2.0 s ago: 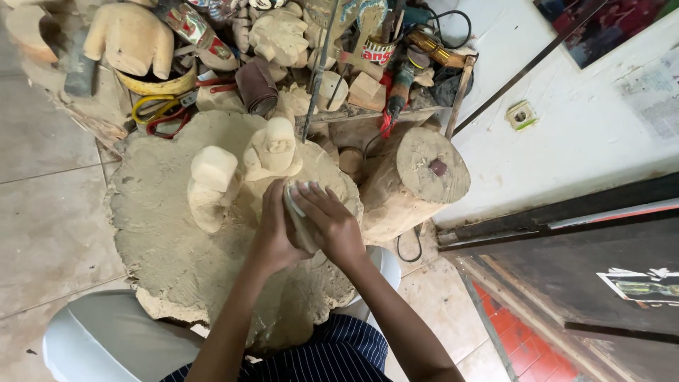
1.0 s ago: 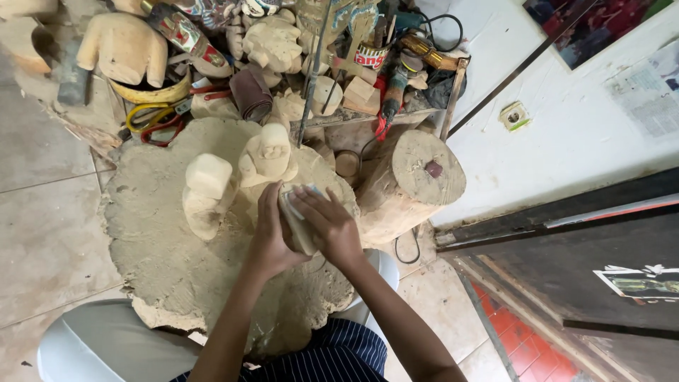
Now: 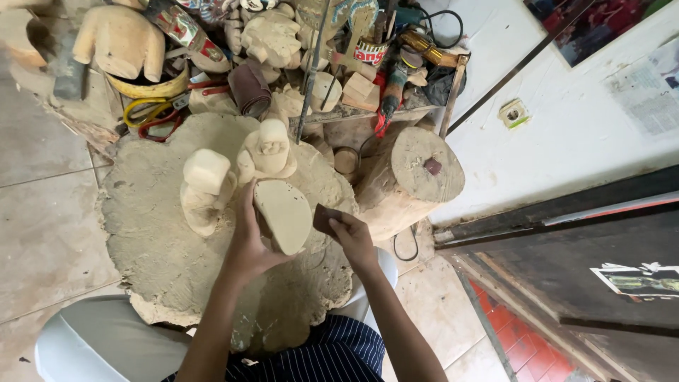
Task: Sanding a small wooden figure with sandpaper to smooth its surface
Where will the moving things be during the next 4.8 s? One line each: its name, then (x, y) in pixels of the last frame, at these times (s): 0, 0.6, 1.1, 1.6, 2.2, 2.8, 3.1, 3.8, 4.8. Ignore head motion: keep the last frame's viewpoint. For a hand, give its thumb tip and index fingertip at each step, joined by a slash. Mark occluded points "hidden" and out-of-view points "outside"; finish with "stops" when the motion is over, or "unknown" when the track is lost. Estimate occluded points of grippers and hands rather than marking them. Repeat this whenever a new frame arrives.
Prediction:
pale carved wooden figure: (282, 216) (256, 247) (277, 223) (265, 217) (278, 207) (283, 206) (281, 207) (273, 223) (272, 224)
small folded piece of sandpaper: (327, 220) (283, 246) (298, 223) (279, 222) hidden hidden hidden hidden hidden
left hand: (296, 254)/(253, 180) (283, 279)/(237, 216) (291, 239)/(254, 213) (255, 232)/(240, 209) (259, 231)/(248, 215) (259, 232)/(256, 221) (263, 235)/(254, 217) stops
right hand: (332, 220)/(327, 211) (285, 255)/(281, 236) (304, 239)/(299, 218) (277, 234)/(280, 216) (263, 231)/(251, 212) (259, 228)/(252, 215) (258, 230)/(251, 221) (281, 204)/(273, 193) (272, 218)/(267, 207)

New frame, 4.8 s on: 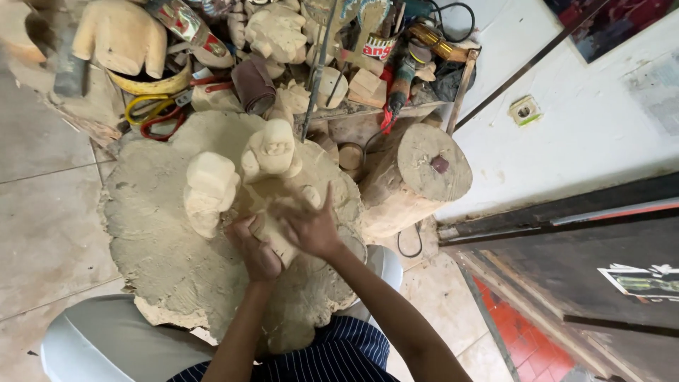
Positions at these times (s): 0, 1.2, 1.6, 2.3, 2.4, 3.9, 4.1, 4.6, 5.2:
pale carved wooden figure: (278, 225) (278, 223) (278, 220) (278, 223) (290, 208) (288, 218) (289, 221) (287, 218) (290, 224)
small folded piece of sandpaper: hidden hidden hidden hidden hidden (317, 193) (310, 200) (307, 201) (312, 206)
left hand: (267, 237)/(257, 217) (271, 237)/(259, 217) (272, 236)/(258, 217) (269, 237)/(258, 214) (271, 235)/(259, 214) (265, 225)/(266, 202) (275, 225)/(271, 203) (297, 238)/(277, 201) (289, 246)/(275, 206)
right hand: (278, 219)/(272, 208) (286, 211)/(275, 198) (278, 221)/(275, 218) (288, 211)/(278, 196) (275, 235)/(256, 223) (322, 186)/(306, 180) (314, 197)/(303, 189) (318, 195)/(302, 187) (322, 197)/(308, 193)

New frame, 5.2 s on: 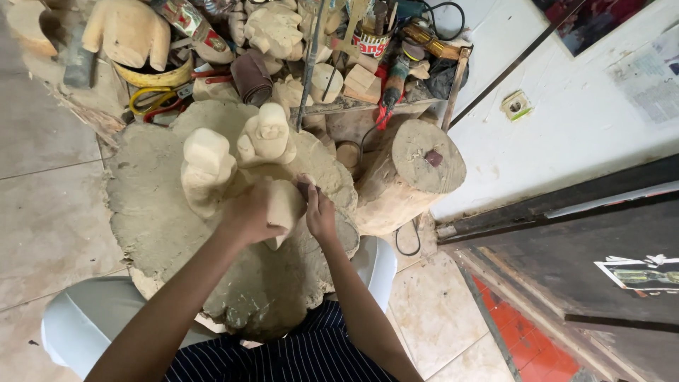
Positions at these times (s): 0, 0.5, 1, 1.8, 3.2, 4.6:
left hand: (283, 229)/(270, 191) (294, 219)/(296, 191) (292, 241)/(284, 178) (289, 239)/(286, 185) (287, 241)/(278, 178) (290, 242)/(280, 180)
right hand: (313, 179)/(301, 177) (314, 184)/(306, 186) (297, 197)/(293, 188) (299, 216)/(290, 209) (305, 200)/(292, 195) (311, 200)/(299, 195)

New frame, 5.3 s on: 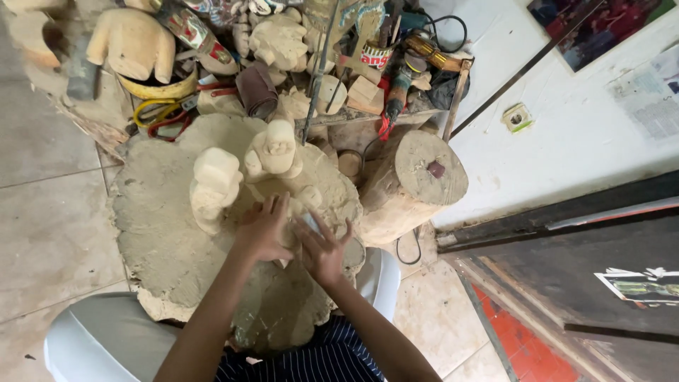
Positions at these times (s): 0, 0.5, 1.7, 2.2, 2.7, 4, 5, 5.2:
small folded piece of sandpaper: (310, 223) (319, 207) (323, 208) (315, 215) (306, 228) (320, 227) (292, 224) (303, 200)
left hand: (294, 260)/(286, 195) (296, 259)/(286, 196) (299, 259)/(286, 197) (295, 258)/(287, 197) (295, 262)/(286, 197) (277, 266)/(288, 194) (271, 258)/(279, 196) (290, 264)/(278, 194)
right hand: (304, 232)/(293, 228) (314, 217)/(300, 211) (317, 219)/(305, 215) (313, 229)/(300, 226) (305, 240)/(288, 237) (310, 240)/(301, 232) (281, 246)/(269, 239) (291, 218)/(285, 209)

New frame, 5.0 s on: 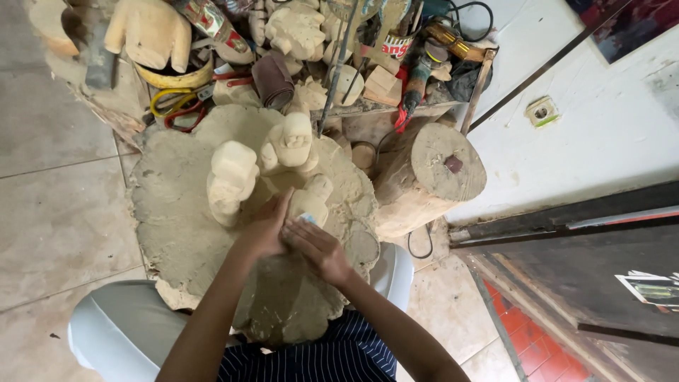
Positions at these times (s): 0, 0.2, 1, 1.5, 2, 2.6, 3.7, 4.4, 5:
pale carved wooden figure: (307, 208) (300, 219) (297, 224) (298, 206) (303, 206) (300, 208) (299, 214) (309, 211) (302, 207)
small folded piece of sandpaper: (307, 220) (318, 196) (289, 203) (283, 205) (286, 211) (293, 202) (318, 240) stops
left hand: (284, 252)/(293, 190) (303, 259)/(293, 188) (298, 253)/(289, 212) (295, 249)/(288, 209) (298, 250)/(284, 204) (297, 252)/(291, 215) (295, 254)/(276, 204) (305, 260)/(308, 198) (303, 267)/(322, 210)
right hand: (295, 242)/(283, 234) (305, 214)/(299, 204) (292, 208)/(288, 205) (283, 226)/(278, 221) (275, 237)/(271, 234) (286, 225)/(282, 220) (322, 255)/(317, 241) stops

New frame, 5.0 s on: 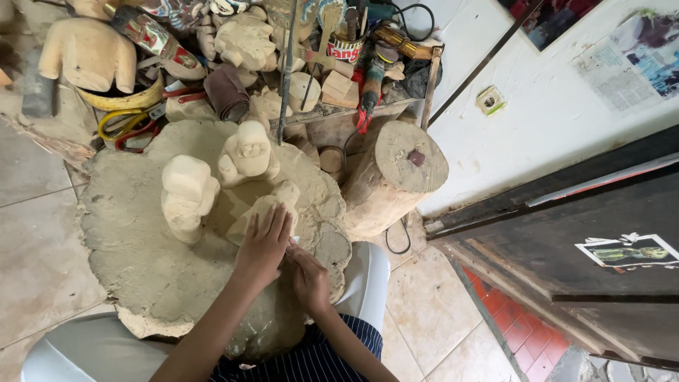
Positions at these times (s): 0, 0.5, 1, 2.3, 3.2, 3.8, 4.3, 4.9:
small folded piece of sandpaper: (293, 243) (287, 242) (286, 242) (290, 235) (289, 235) (292, 235) (290, 236) (285, 230)
left hand: (278, 275)/(290, 214) (275, 270)/(285, 208) (277, 263)/(275, 199) (282, 252)/(267, 216) (261, 259)/(268, 242) (248, 252)/(254, 243) (295, 254)/(272, 202) (269, 257)/(269, 205)
right hand: (293, 260)/(287, 248) (290, 256)/(283, 242) (286, 256)/(282, 243) (295, 246)/(291, 233) (298, 244)/(291, 230) (298, 244)/(293, 230) (296, 249)/(291, 232) (288, 241)/(286, 217)

